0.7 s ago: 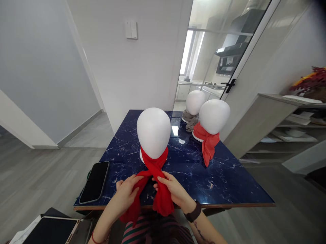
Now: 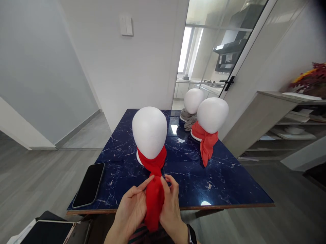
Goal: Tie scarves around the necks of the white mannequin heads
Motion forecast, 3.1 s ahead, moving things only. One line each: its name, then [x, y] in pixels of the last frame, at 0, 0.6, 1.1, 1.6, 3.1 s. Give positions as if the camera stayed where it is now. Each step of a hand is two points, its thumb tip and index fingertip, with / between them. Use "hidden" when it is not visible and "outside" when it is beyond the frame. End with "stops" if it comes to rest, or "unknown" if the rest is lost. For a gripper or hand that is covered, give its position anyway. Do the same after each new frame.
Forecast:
bright red scarf: [154, 178] [156, 178] [155, 169] stops
left hand: [144, 190]/[152, 172] [148, 195]/[144, 172] [158, 174]/[156, 168] [153, 175]/[153, 166] [152, 177]/[155, 172]
right hand: [162, 194]/[162, 177] [167, 189]/[163, 199] [161, 165]/[160, 165] [152, 169]/[155, 169] [155, 196]/[151, 184]

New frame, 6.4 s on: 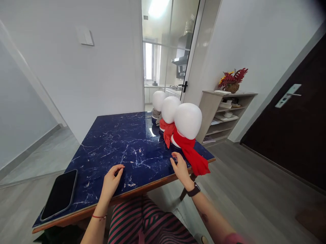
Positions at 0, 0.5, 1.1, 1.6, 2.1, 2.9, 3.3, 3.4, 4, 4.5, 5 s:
left hand: [122, 168]/[124, 167] [116, 172]/[119, 169] [52, 217]/[40, 207] [67, 201]/[41, 199] [112, 163]/[116, 156] [110, 150]/[110, 148] [114, 151]/[112, 148] [113, 151]/[112, 148] [115, 152]/[116, 149] [59, 199]/[64, 187] [58, 198]/[60, 185]
right hand: [171, 160]/[170, 155] [164, 165]/[164, 162] [128, 156]/[126, 155] [130, 158]/[128, 158] [130, 157]/[128, 158] [144, 147]/[141, 146] unknown

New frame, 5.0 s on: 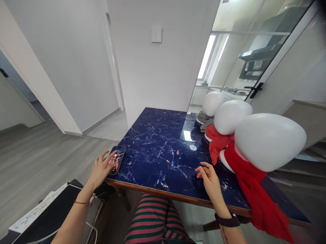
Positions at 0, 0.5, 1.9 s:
left hand: [113, 161]/[115, 152] [111, 161]/[116, 156] [109, 176]/[109, 167]

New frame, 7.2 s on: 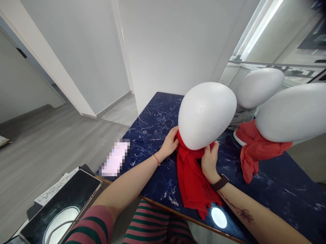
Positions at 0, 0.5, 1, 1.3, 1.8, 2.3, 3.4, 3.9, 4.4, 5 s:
bright red scarf: [192, 168] [189, 168] [185, 164] [185, 163] [183, 159] [186, 163] [188, 163] [184, 162] [187, 161] [181, 157]
left hand: [178, 139]/[184, 127] [173, 139]/[183, 127] [165, 137]/[173, 134] [170, 136]/[173, 137] [162, 132]/[170, 127] [170, 152]/[176, 150] [161, 142]/[166, 134] [177, 147]/[183, 137] [183, 158]/[182, 156] [127, 149]/[118, 137]
right hand: [207, 143]/[207, 141] [210, 142]/[208, 142] [212, 142]/[210, 144] [211, 142]/[209, 143] [216, 142]/[213, 142] [206, 146]/[209, 146] [221, 142]/[230, 136] [204, 147]/[203, 137] [205, 145]/[202, 144] [208, 145]/[204, 144]

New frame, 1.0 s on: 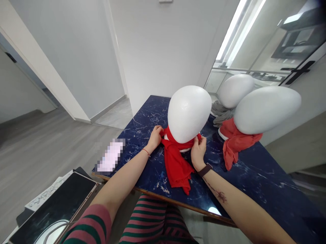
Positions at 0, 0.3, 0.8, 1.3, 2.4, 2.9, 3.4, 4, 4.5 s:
bright red scarf: [176, 158] [176, 157] [174, 154] [176, 157] [179, 157] [175, 156] [177, 155] [172, 152] [171, 151]
left hand: [158, 135]/[165, 132] [163, 134]/[165, 135] [155, 131]/[162, 126] [162, 148]/[168, 146] [154, 139]/[158, 131] [168, 143]/[173, 133] [173, 152]/[173, 151] [122, 147]/[114, 137] [126, 144]/[121, 134]
right hand: [197, 137]/[197, 139] [197, 137]/[196, 138] [201, 136]/[199, 137] [193, 140]/[195, 141] [206, 137]/[213, 131] [191, 142]/[191, 133] [193, 140]/[190, 140] [195, 141]/[192, 139] [197, 140]/[194, 135]

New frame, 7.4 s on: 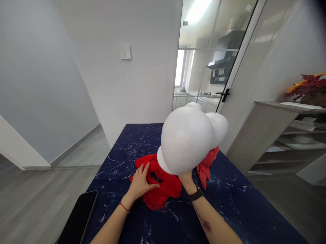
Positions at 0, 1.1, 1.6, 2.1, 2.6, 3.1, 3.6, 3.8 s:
bright red scarf: [159, 188] [152, 143] [156, 140] [156, 140] [159, 144] [156, 135] stops
left hand: [158, 186]/[149, 163] [148, 152]/[149, 149] [151, 154]/[153, 151] [149, 153]/[152, 151] [147, 152]/[149, 154] [147, 152]/[149, 153] [148, 159]/[151, 161] [149, 162]/[152, 165]

